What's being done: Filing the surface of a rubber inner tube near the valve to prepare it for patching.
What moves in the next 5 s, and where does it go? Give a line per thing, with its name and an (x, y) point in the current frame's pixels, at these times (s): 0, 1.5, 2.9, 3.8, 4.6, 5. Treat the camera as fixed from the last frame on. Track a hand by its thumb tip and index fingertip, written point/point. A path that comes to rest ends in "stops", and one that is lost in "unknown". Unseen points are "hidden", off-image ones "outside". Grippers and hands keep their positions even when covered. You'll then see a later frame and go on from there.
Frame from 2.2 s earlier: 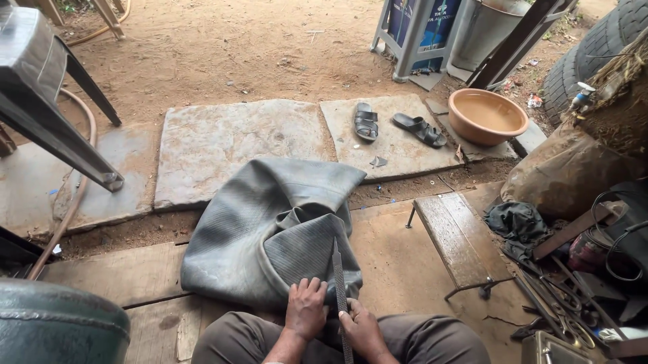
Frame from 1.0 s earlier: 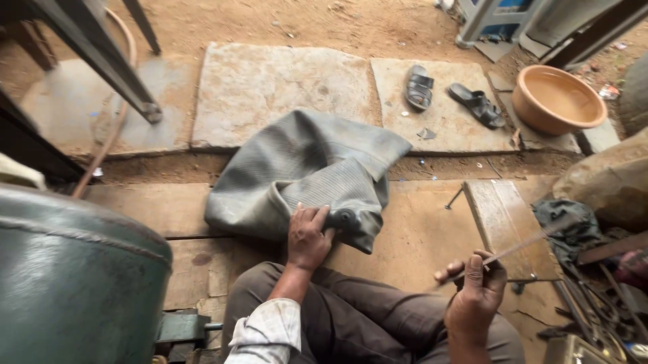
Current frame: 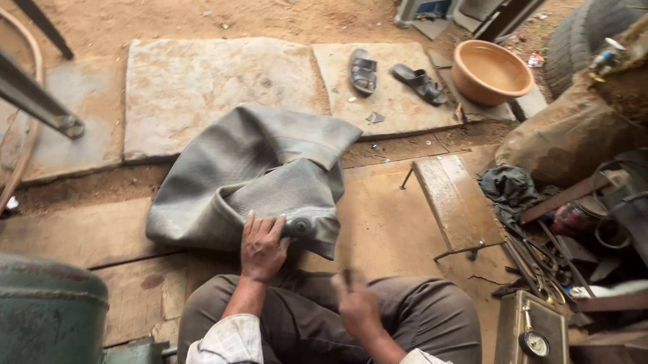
flat metal file: (346, 265) (347, 250) (311, 214) (343, 247) (336, 244) (344, 242)
grey rubber inner tube: (253, 182) (258, 183) (236, 177) (244, 183) (250, 181) (251, 179)
left hand: (289, 240)/(285, 217) (299, 243)/(292, 224) (288, 240)/(292, 240) (308, 263)/(298, 241) (294, 229)/(292, 245) (286, 238)/(294, 243)
right hand: (344, 278)/(349, 271) (335, 276)/(340, 274) (320, 241)/(323, 219) (348, 273)/(351, 252) (341, 270)/(344, 250) (348, 267)/(349, 251)

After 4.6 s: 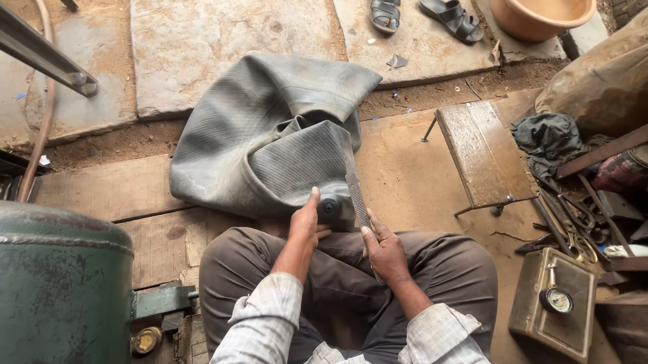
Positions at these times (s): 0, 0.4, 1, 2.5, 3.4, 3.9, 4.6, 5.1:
flat metal file: (358, 204) (367, 202) (416, 191) (347, 210) (329, 178) (324, 168) (350, 208) (363, 210)
grey rubber inner tube: (271, 140) (272, 137) (263, 139) (262, 134) (258, 138) (259, 137) (266, 138) (265, 138)
left hand: (316, 188)/(315, 204) (308, 197)/(316, 203) (312, 195)/(323, 213) (317, 208)/(316, 203) (313, 201)/(314, 200) (314, 203)/(316, 204) (338, 221)/(329, 203) (332, 212)/(324, 202)
right hand: (363, 229)/(366, 210) (370, 227)/(372, 212) (420, 191)/(410, 186) (356, 243)/(357, 225) (343, 215)/(344, 187) (341, 205)/(342, 178) (362, 240)/(363, 229) (379, 244)/(372, 251)

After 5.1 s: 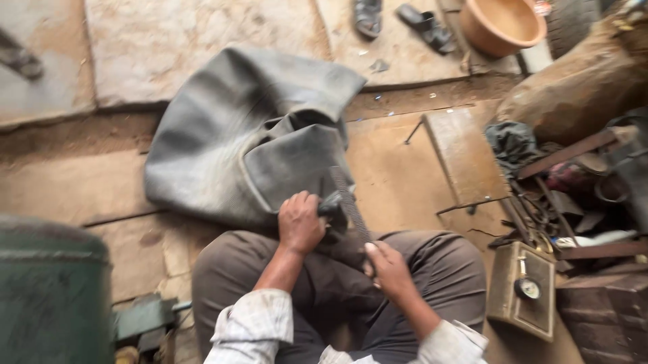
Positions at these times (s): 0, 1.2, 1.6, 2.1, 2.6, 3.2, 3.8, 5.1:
flat metal file: (352, 212) (320, 186) (348, 233) (350, 225) (330, 194) (332, 186) (327, 182) (336, 202)
left hand: (324, 216)/(316, 206) (312, 210)/(313, 204) (314, 212)/(314, 203) (314, 210)/(315, 202) (313, 212)/(312, 205) (316, 212)/(315, 204) (313, 212)/(313, 206) (310, 211)/(311, 205)
right hand: (369, 246)/(362, 253) (340, 218)/(343, 229) (367, 263)/(369, 276) (370, 256)/(371, 266) (348, 227)/(351, 236) (349, 221)/(351, 228) (345, 216)/(348, 222) (354, 232)/(359, 243)

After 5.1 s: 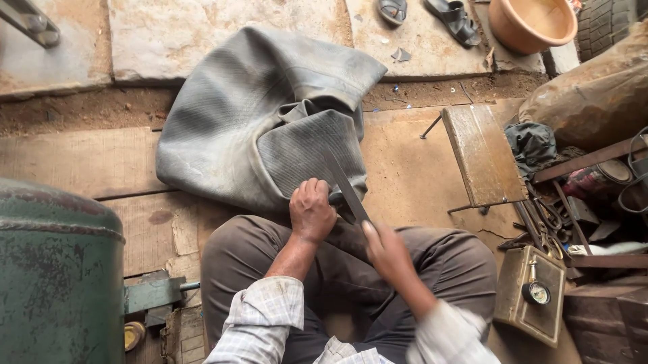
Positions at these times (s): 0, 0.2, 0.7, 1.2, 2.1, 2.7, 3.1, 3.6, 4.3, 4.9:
flat metal file: (348, 193) (357, 227) (354, 212) (348, 177) (359, 215) (358, 227) (339, 183) (333, 172) stops
left hand: (322, 201)/(323, 195) (321, 199)/(325, 192) (320, 199)/(324, 192) (334, 202)/(329, 194) (335, 201)/(329, 195) (331, 202)/(329, 192) (331, 205)/(329, 193) (323, 202)/(324, 194) stops
right hand: (365, 225)/(369, 237) (372, 256)/(374, 270) (370, 245)/(369, 256) (364, 211)/(364, 222) (381, 246)/(384, 253) (378, 255)/(382, 268) (357, 213)/(360, 225) (351, 207)/(353, 223) (353, 206)/(355, 216) (354, 209)/(359, 220)

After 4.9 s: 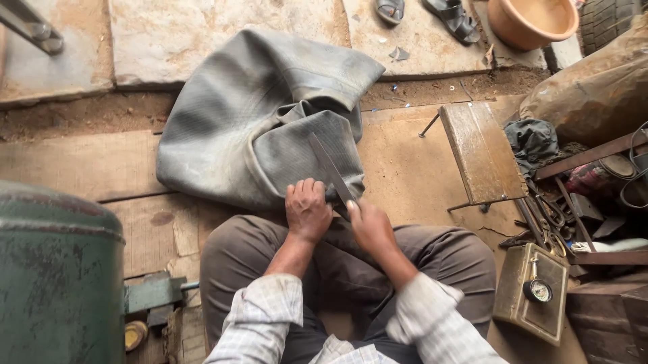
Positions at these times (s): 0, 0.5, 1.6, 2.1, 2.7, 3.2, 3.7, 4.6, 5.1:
flat metal file: (332, 173) (327, 177) (352, 202) (336, 201) (339, 198) (345, 216) (350, 225) (337, 169) (340, 188)
right hand: (352, 207)/(358, 217) (347, 206)/(353, 215) (368, 235)/(363, 246) (346, 234)/(344, 248) (343, 231)/(345, 246) (350, 252)/(353, 265) (356, 258)/(357, 267) (339, 204)/(344, 213) (343, 222)/(349, 231)

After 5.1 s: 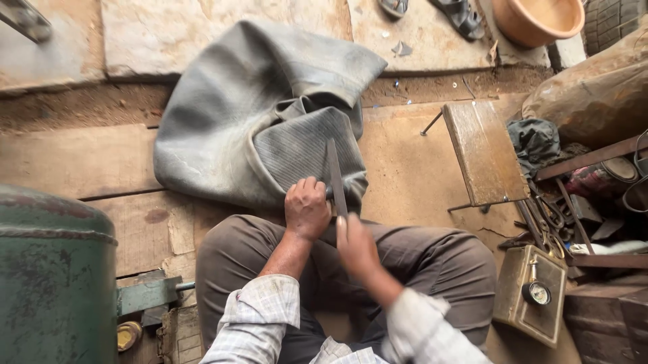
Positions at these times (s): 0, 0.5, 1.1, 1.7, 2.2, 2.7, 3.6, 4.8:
flat metal file: (337, 185) (366, 186) (351, 202) (350, 200) (354, 198) stops
grey rubber inner tube: (265, 113) (268, 115) (272, 124) stops
left hand: (320, 196)/(320, 196) (330, 205)/(325, 189) (323, 212)/(322, 193) (320, 210)/(319, 195) (332, 213)/(328, 195) stops
right hand: (341, 219)/(347, 228) (373, 218)/(381, 233) (354, 233)/(363, 230) (353, 232)/(363, 229) (360, 231)/(369, 224) (361, 233)/(370, 230) stops

